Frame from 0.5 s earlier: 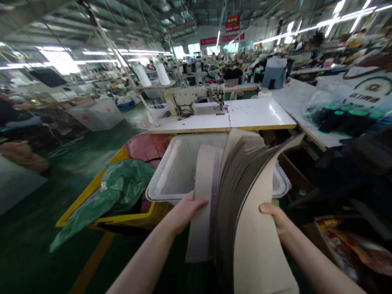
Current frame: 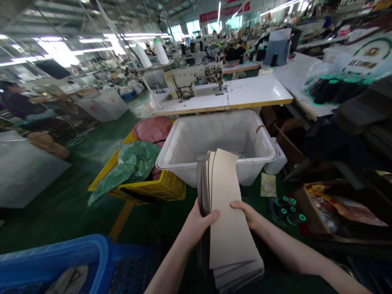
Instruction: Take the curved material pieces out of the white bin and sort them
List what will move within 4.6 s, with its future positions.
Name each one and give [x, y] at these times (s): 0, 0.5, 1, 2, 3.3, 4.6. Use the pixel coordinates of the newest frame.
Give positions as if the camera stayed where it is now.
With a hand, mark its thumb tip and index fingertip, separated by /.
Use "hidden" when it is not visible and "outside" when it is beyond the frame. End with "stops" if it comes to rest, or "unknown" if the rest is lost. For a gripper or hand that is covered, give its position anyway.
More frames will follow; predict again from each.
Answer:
stack of curved dark and beige pieces: [225, 216] [231, 239] [225, 236] [242, 258] [238, 283] [233, 251]
left hand: [218, 211]/[211, 196] [223, 225]/[215, 215] [219, 221]/[209, 212] [223, 275]/[235, 240] outside/[193, 279] [200, 283]/[198, 269]
right hand: [232, 206]/[222, 208] [230, 215]/[226, 207] [228, 213]/[228, 198] [293, 240]/[261, 224] outside/[259, 249] [279, 255]/[262, 217]

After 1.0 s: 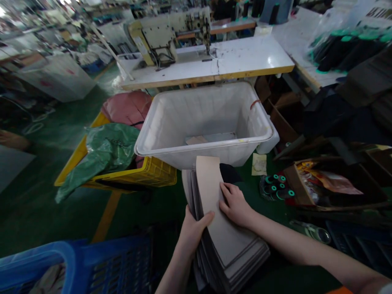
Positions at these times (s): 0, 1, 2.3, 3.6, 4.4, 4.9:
stack of curved dark and beige pieces: [217, 225] [238, 254] [234, 280] [227, 241] [220, 221] [228, 234]
left hand: [210, 211]/[199, 201] [217, 276]/[229, 232] outside/[183, 280] [192, 276]/[190, 260] [194, 257]/[183, 238] [194, 270]/[185, 246]
right hand: [220, 201]/[219, 183] [298, 231]/[258, 212] [285, 288]/[257, 241] [279, 244]/[260, 204] [266, 236]/[256, 198] [281, 235]/[267, 198]

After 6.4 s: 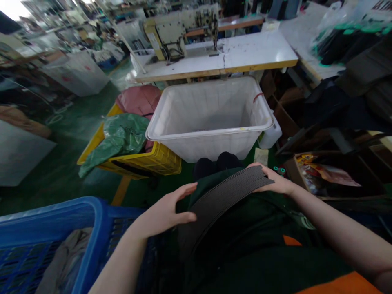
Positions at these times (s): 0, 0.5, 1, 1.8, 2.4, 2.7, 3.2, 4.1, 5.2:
stack of curved dark and beige pieces: [219, 198] [228, 182] [233, 190] [220, 190] [217, 194] [217, 195] [217, 193] [213, 195] [215, 196]
left hand: [196, 223]/[198, 186] [208, 198]/[208, 180] [205, 190]/[216, 175] [203, 194]/[198, 193] [206, 193]/[206, 189] [206, 193]/[206, 189] [206, 193]/[205, 188] [205, 198]/[201, 197] [214, 193]/[212, 200]
right hand: [255, 191]/[248, 169] [249, 189]/[247, 169] [253, 216]/[256, 186] [210, 186]/[202, 173] [208, 189]/[199, 174] [208, 189]/[199, 174] [208, 188]/[199, 173] [207, 189]/[198, 175] [209, 187]/[201, 172]

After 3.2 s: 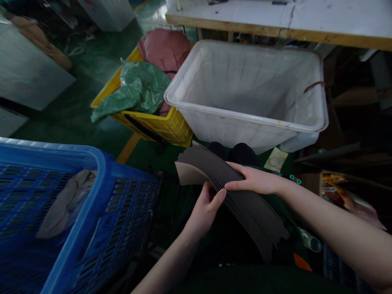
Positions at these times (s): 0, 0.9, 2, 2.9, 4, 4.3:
left hand: [223, 189]/[221, 181] [220, 195]/[215, 190] [233, 194]/[227, 199] [232, 194]/[228, 198] [228, 198]/[220, 197] [229, 198]/[231, 192]

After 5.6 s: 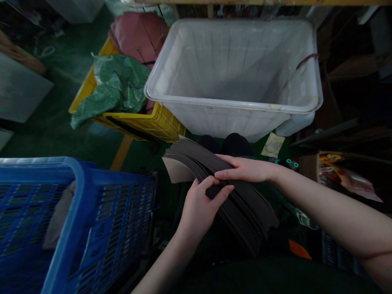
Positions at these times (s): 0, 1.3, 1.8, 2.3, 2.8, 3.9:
left hand: [228, 188]/[223, 190] [225, 190]/[221, 192] [226, 190]/[223, 190] [229, 189]/[223, 191] [223, 194]/[221, 185] [232, 186]/[228, 187]

